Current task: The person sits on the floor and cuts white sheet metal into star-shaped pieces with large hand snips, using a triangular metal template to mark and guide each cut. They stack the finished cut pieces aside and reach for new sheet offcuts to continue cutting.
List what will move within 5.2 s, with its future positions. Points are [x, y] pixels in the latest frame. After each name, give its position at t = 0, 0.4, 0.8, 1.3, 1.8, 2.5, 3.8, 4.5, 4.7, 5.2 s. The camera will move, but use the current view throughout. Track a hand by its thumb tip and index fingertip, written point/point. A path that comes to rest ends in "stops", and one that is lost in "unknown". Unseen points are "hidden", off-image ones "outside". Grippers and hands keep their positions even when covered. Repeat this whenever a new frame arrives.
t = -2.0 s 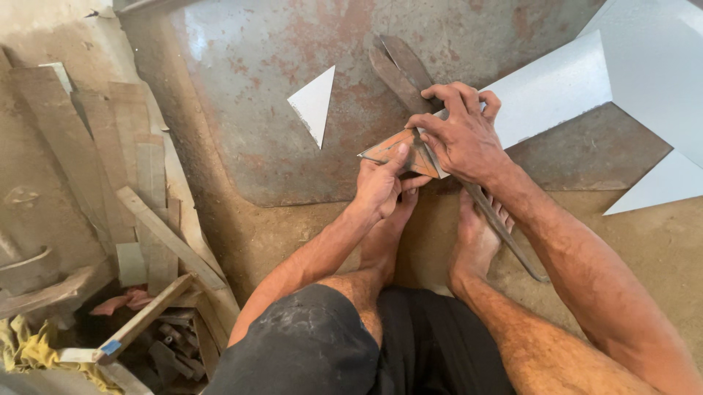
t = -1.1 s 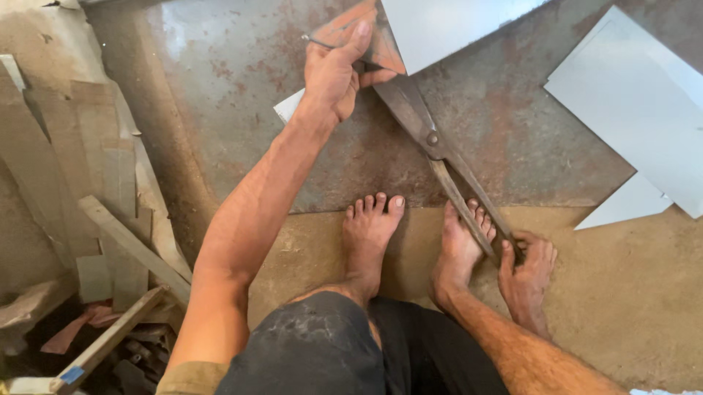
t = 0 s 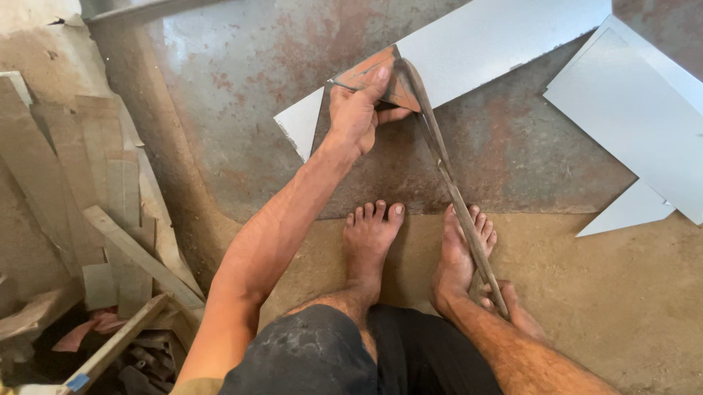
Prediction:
rusty orange triangular metal template: [380, 80] [378, 81] [374, 78] [392, 113] [295, 117] [307, 104] [380, 154] [394, 163] stops
large iron hand snips: [445, 168] [441, 167] [438, 164] [444, 176] [389, 101] stops
white sheet metal strip: [500, 38] [493, 41] [490, 43] [497, 68] [504, 56] hidden [463, 172] stops
left hand: [383, 71]/[395, 67] [383, 71]/[393, 67] [381, 68]/[390, 66] [395, 103]/[405, 101] [361, 179]/[368, 180] [312, 119]/[284, 82] [366, 146]/[359, 146] [377, 182]/[370, 161] stops
right hand: [473, 284]/[483, 272] [482, 302]/[489, 287] [478, 289]/[489, 295] [480, 282]/[487, 285] [505, 217]/[521, 201] [478, 42]/outside [402, 202]/[421, 154] [408, 199]/[415, 172] stops

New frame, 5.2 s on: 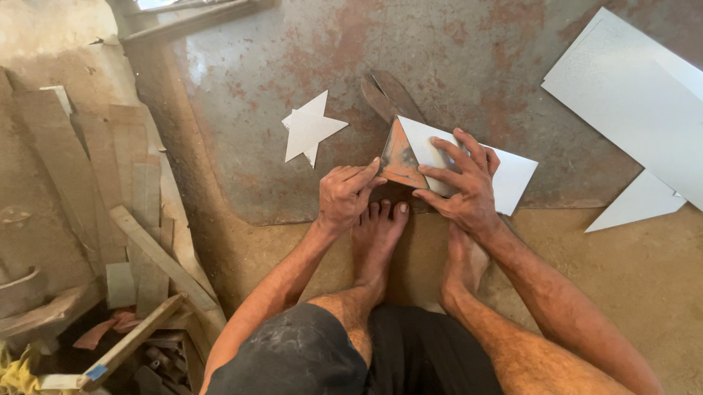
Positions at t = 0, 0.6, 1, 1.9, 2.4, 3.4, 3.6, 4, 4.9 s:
rusty orange triangular metal template: [400, 161] [400, 161] [402, 158] [349, 29] [359, 41] [380, 64] [377, 66] [391, 98] [307, 127]
large iron hand snips: [393, 101] [393, 101] [393, 101] [436, 148] [450, 148] [440, 149] [439, 149] [435, 148] [421, 149]
white sheet metal strip: [470, 167] [470, 167] [470, 167] [432, 20] [443, 36] [462, 66] [457, 68] [471, 99] [473, 110]
left hand: [383, 180]/[378, 159] [404, 172]/[384, 132] [404, 164]/[381, 124] [352, 26]/outside unknown
right hand: [416, 197]/[421, 172] [420, 195]/[424, 170] [421, 195]/[424, 171] [507, 269]/[532, 257] [512, 291]/[524, 276] [507, 286]/[510, 277] [498, 275]/[511, 280] [505, 287]/[510, 264] [494, 179]/[513, 146]

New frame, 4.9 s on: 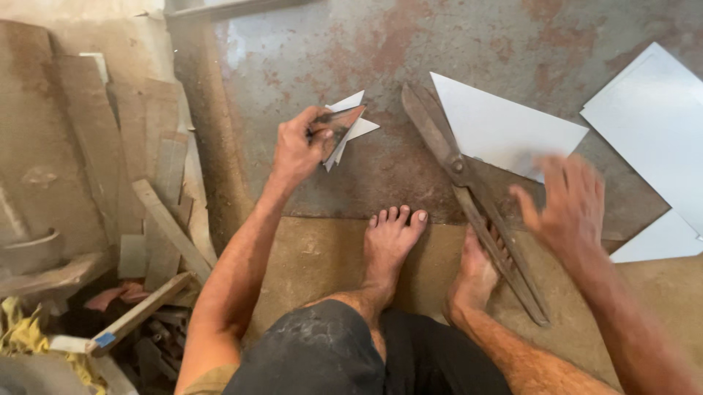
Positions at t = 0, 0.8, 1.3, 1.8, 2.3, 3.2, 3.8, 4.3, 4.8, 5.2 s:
rusty orange triangular metal template: [336, 125] [393, 104] [393, 113] [435, 184] [422, 179] [416, 187] [413, 192] [414, 191] [416, 192] [384, 67]
white sheet metal strip: [503, 128] [490, 146] [518, 134] [492, 168] [487, 165] [485, 186] [483, 192] [484, 193] [487, 193] [471, 48]
left hand: [325, 129]/[326, 107] [380, 101]/[366, 95] [368, 97]/[366, 93] [427, 189]/[424, 156] [388, 183]/[391, 162] [422, 184]/[427, 182] [421, 188]/[425, 180] [419, 186]/[424, 180] [421, 188]/[421, 178] [384, 70]/[383, 58]
right hand: [514, 200]/[539, 170] [476, 169]/[506, 122] [527, 117]/[505, 113] [440, 217]/[459, 181] [441, 213]/[448, 184] [447, 192]/[445, 166] [439, 179]/[432, 172] [439, 179]/[434, 171] [443, 182]/[435, 170] [521, 285]/[545, 267]

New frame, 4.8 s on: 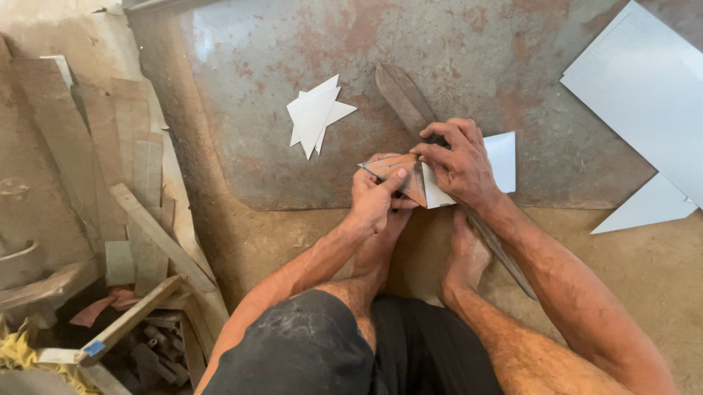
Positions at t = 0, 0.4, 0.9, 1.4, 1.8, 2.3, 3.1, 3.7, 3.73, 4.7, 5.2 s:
rusty orange triangular metal template: [400, 174] [357, 47] outside [387, 63] [386, 64] [387, 65] [320, 116] [319, 105] [320, 104] [406, 159] [408, 160]
large iron hand snips: [424, 121] [444, 147] [461, 154] [458, 153] [454, 154] [453, 153] [446, 149] [418, 105] stops
white sheet metal strip: [469, 169] [441, 19] outside [468, 28] [466, 29] [467, 31] [479, 68] [470, 84] [473, 85] [444, 149] [444, 149]
left hand: [404, 169]/[404, 160] [357, 50]/[355, 37] outside [387, 55]/[390, 50] [385, 58]/[389, 51] [389, 63]/[393, 59] [355, 143]/[364, 140] [320, 124]/[303, 86] [315, 122]/[301, 86] [398, 180]/[389, 146] [398, 181]/[388, 155]
right hand: [425, 161]/[416, 150] [512, 259]/[534, 240] [503, 295]/[518, 276] [502, 298]/[509, 285] [501, 290]/[506, 281] [499, 282]/[506, 283] [502, 266]/[521, 261] [480, 122]/[482, 39] [481, 118]/[487, 38] [428, 194]/[434, 166] [431, 196]/[434, 170]

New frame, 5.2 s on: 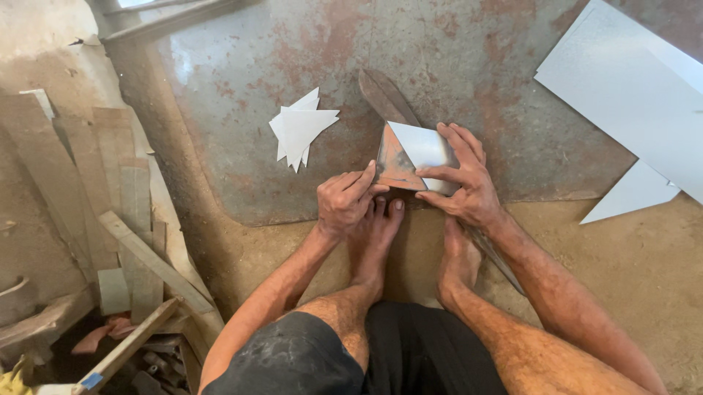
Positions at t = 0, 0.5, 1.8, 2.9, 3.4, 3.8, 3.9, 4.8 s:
rusty orange triangular metal template: [394, 166] [395, 164] [355, 38] [370, 62] [389, 108] [384, 107] [369, 119] [332, 108]
large iron hand snips: [400, 111] [400, 111] [443, 150] [434, 149] [440, 165] [431, 153] [430, 155] [406, 138]
white sheet metal strip: [428, 151] [429, 151] [404, 19] [415, 53] [437, 95] [434, 91] [434, 91] [445, 93]
left hand: [386, 186]/[374, 162] [395, 181]/[369, 135] [354, 33]/outside [374, 65]/[355, 19] [396, 109]/[377, 65] [384, 116]/[366, 68] [366, 121]/[350, 72] [326, 120]/[307, 106]
right hand: [420, 199]/[421, 173] [421, 195]/[424, 174] [500, 288]/[507, 277] [491, 273]/[504, 281] [496, 284]/[502, 272] [484, 275]/[503, 278] [485, 277]/[505, 276] [438, 134]/[473, 71]

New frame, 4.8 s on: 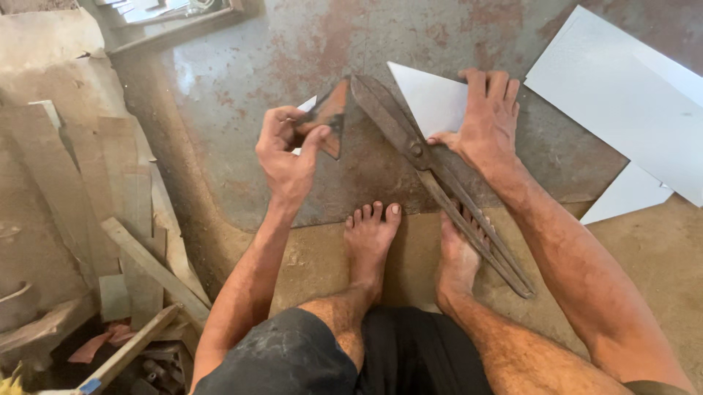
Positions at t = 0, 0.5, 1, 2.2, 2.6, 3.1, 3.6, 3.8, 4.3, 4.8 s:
rusty orange triangular metal template: [327, 116] [407, 187] [401, 180] [405, 186] [406, 186] [351, 97] [304, 21] [348, 65] [361, 73] [364, 73]
large iron hand snips: [416, 150] [416, 150] [416, 150] [416, 150] [416, 150] [416, 150] [441, 150] stops
white sheet metal strip: [437, 101] [433, 193] [427, 204] [431, 208] [434, 208] [396, 99] [347, 16] [382, 46] [398, 55] [400, 56]
left hand: [322, 128]/[302, 115] [401, 180]/[416, 161] [398, 185]/[387, 156] [400, 188]/[394, 169] [403, 189]/[403, 170] [354, 105]/[337, 85] [301, 22]/[276, 14] [343, 68]/[324, 61] [360, 79]/[342, 76] [361, 79]/[343, 73]
right hand: [432, 141]/[464, 80] [442, 176]/[436, 166] [433, 197]/[430, 166] [436, 195]/[431, 173] [437, 193]/[430, 171] [483, 239]/[507, 205] [498, 285]/[508, 271] [498, 290]/[503, 280] [495, 292]/[497, 277] [498, 282]/[509, 281]

